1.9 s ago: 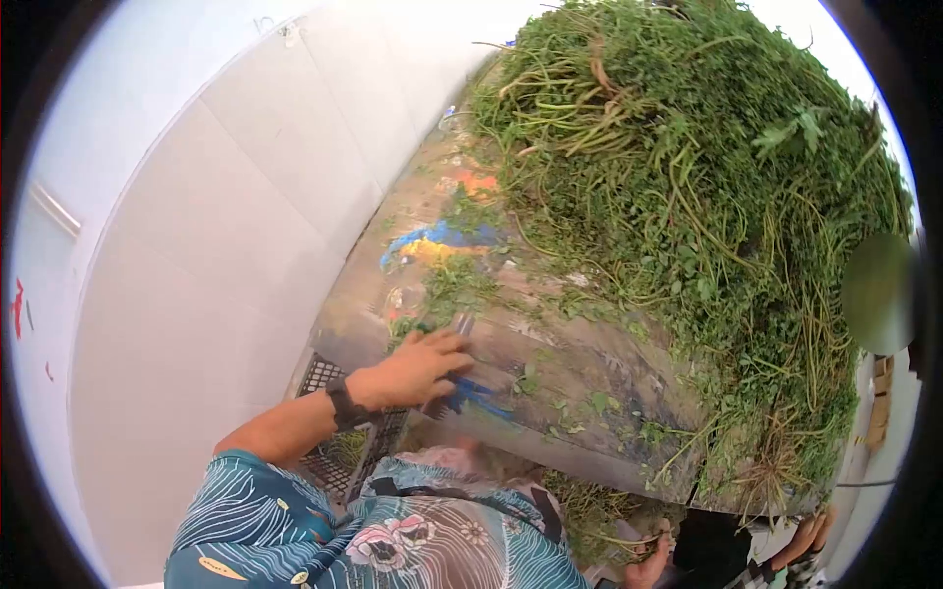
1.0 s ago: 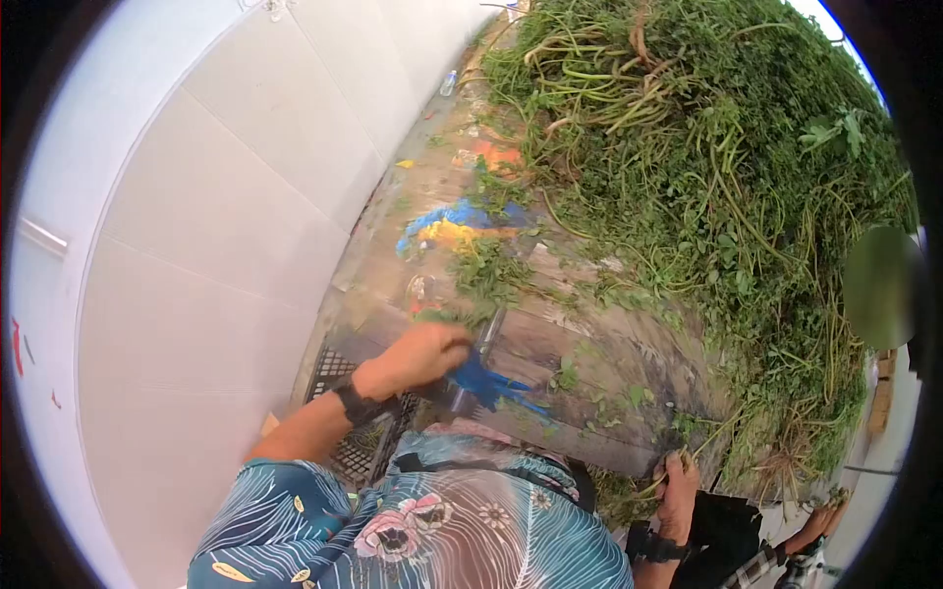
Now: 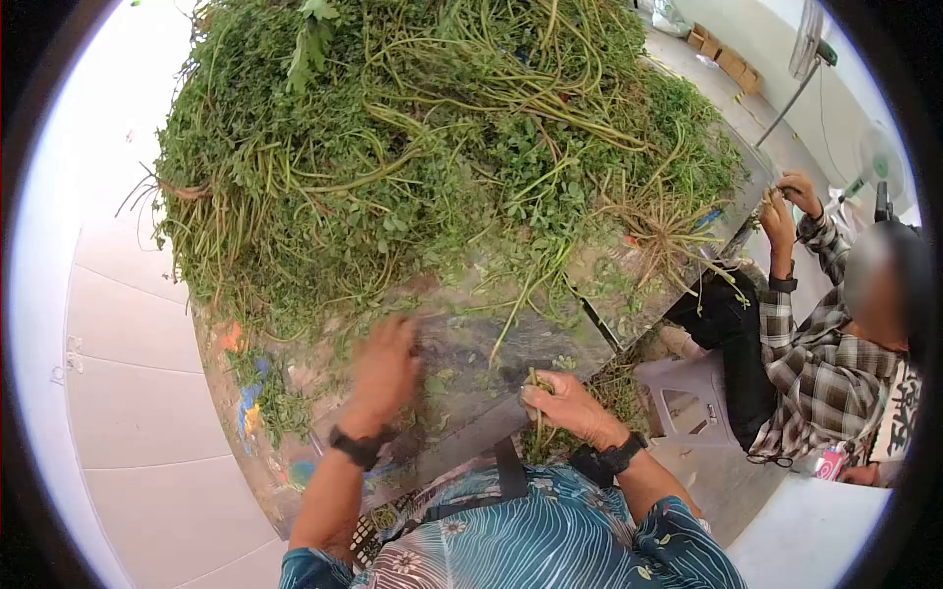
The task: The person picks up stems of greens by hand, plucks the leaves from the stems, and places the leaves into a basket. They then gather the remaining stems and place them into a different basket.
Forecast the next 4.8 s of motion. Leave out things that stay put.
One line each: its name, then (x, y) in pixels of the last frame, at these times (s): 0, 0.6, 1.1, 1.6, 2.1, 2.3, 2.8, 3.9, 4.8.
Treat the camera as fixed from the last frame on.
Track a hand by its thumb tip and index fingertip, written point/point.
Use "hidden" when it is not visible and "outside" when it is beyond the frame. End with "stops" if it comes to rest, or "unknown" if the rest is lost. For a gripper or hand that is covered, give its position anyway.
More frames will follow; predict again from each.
bunch of green stems: (538, 408) (537, 411) (542, 411) (535, 412) (543, 413) (545, 420) (521, 410) (546, 390) (545, 393)
long leafy stem: (519, 306) (519, 306) (549, 267) (434, 287) (419, 373) (422, 392) (467, 412) (504, 402) (502, 401)
left hand: (413, 365)/(411, 322) (440, 396)/(446, 371) (512, 317)/(512, 296) (381, 292)/(392, 291) (399, 347)/(404, 343) (401, 374)/(405, 365) (429, 449)/(442, 437) (387, 467)/(394, 450) (436, 343)/(430, 311)
right hand: (522, 392)/(523, 381) (524, 391)/(523, 398) (525, 390)/(522, 396) (524, 388)/(527, 396) (521, 395)/(522, 401) (519, 397)/(524, 397) (515, 365)/(517, 365) (584, 335)/(585, 342) (577, 339)/(581, 335)

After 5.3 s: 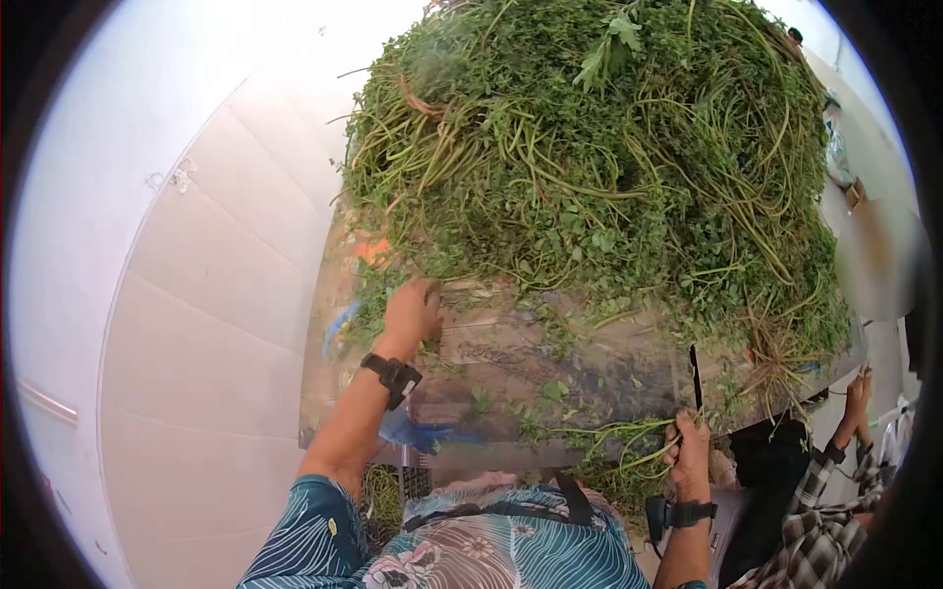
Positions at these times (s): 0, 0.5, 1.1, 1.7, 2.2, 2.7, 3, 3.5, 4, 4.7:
bunch of green stems: (631, 440) (633, 442) (632, 441) (644, 442) (749, 448) (657, 391) (508, 421) (541, 376) (380, 419) (385, 425)
left hand: (441, 303)/(436, 279) (473, 313)/(470, 301) (481, 262)/(473, 228) (521, 348)/(534, 320) (512, 400)/(527, 374) (511, 446)/(522, 407) (536, 428)/(520, 375) (537, 384)/(539, 358) (434, 410)/(435, 388) (443, 415)/(438, 408)
right hand: (683, 411)/(681, 411) (683, 413)/(683, 413) (682, 412)/(679, 411) (683, 414)/(676, 417) (815, 432)/(806, 435) (594, 378)/(599, 362) (495, 427)/(498, 403) (571, 395)/(585, 357) (577, 367)/(583, 334) (541, 360)/(541, 327)

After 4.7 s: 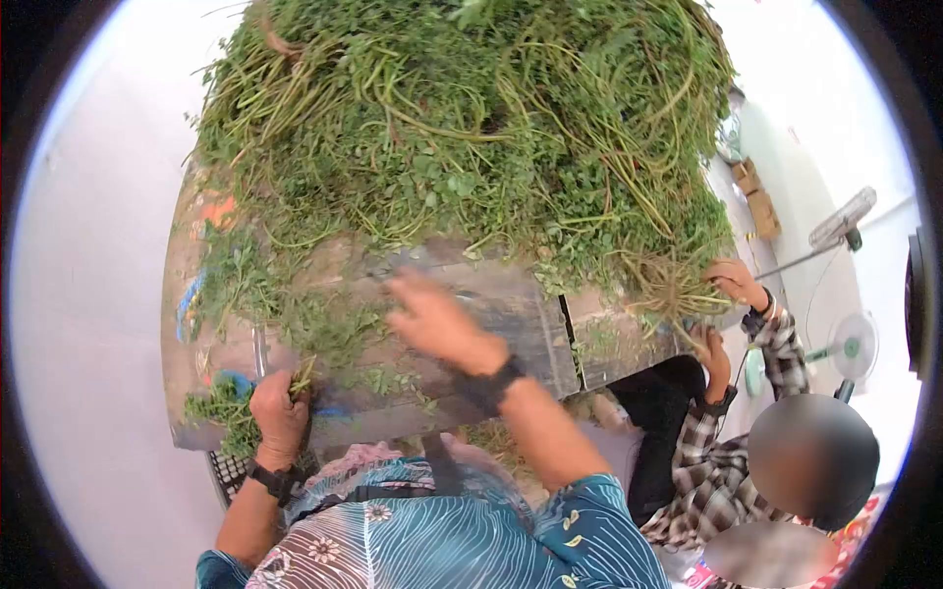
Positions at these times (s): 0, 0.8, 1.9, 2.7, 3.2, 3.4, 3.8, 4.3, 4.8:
left hand: (300, 390)/(293, 382) (301, 388)/(293, 375) (305, 391)/(294, 378) (304, 400)/(296, 385) (306, 408)/(302, 389) (306, 410)/(304, 392) (306, 406)/(303, 389) stops
right hand: (395, 318)/(392, 282) (552, 247)/(561, 224) (437, 241)/(437, 232) (433, 255)/(430, 243) (434, 259)/(446, 241) (455, 275)/(462, 254) (317, 281)/(314, 265) (340, 265)/(336, 255) (365, 244)/(369, 227)

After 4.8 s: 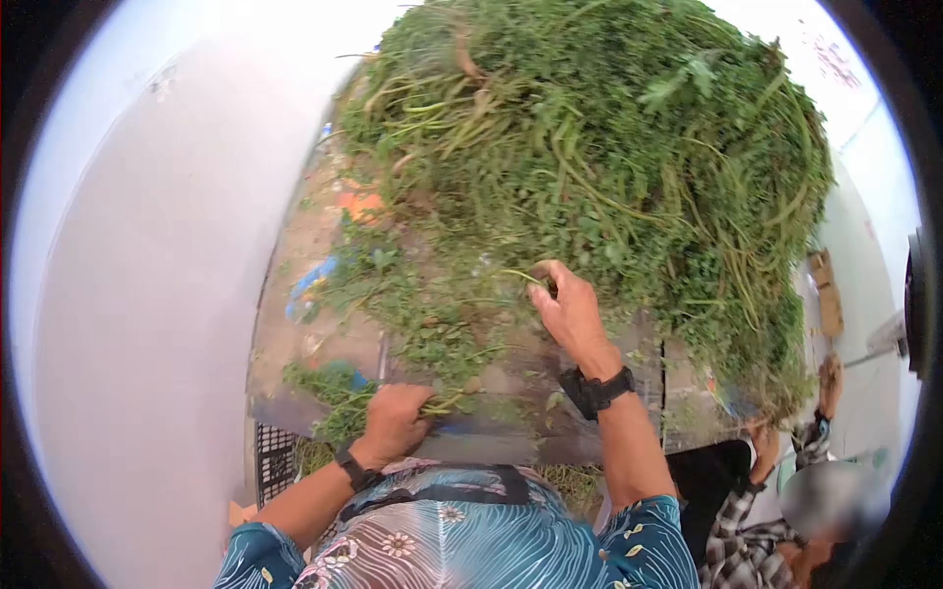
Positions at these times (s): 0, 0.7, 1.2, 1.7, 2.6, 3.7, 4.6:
bunch of green stems: (354, 402) (356, 404) (350, 403) (351, 404) (353, 403) (369, 396) (461, 293)
thin curved stem: (516, 275) (623, 312) (518, 281) hidden hidden hidden hidden
left hand: (431, 413)/(433, 396) (432, 414)/(433, 399) (430, 415)/(432, 397) (432, 415)/(432, 397) (430, 415)/(430, 396) (433, 411)/(436, 397) (457, 238)/(453, 243)
right hand: (536, 288)/(539, 273) (644, 357)/(645, 347) (543, 292)/(541, 273) (660, 328)/(665, 312) (540, 304)/(544, 287) (708, 341)/(713, 332) (655, 378)/(651, 364)

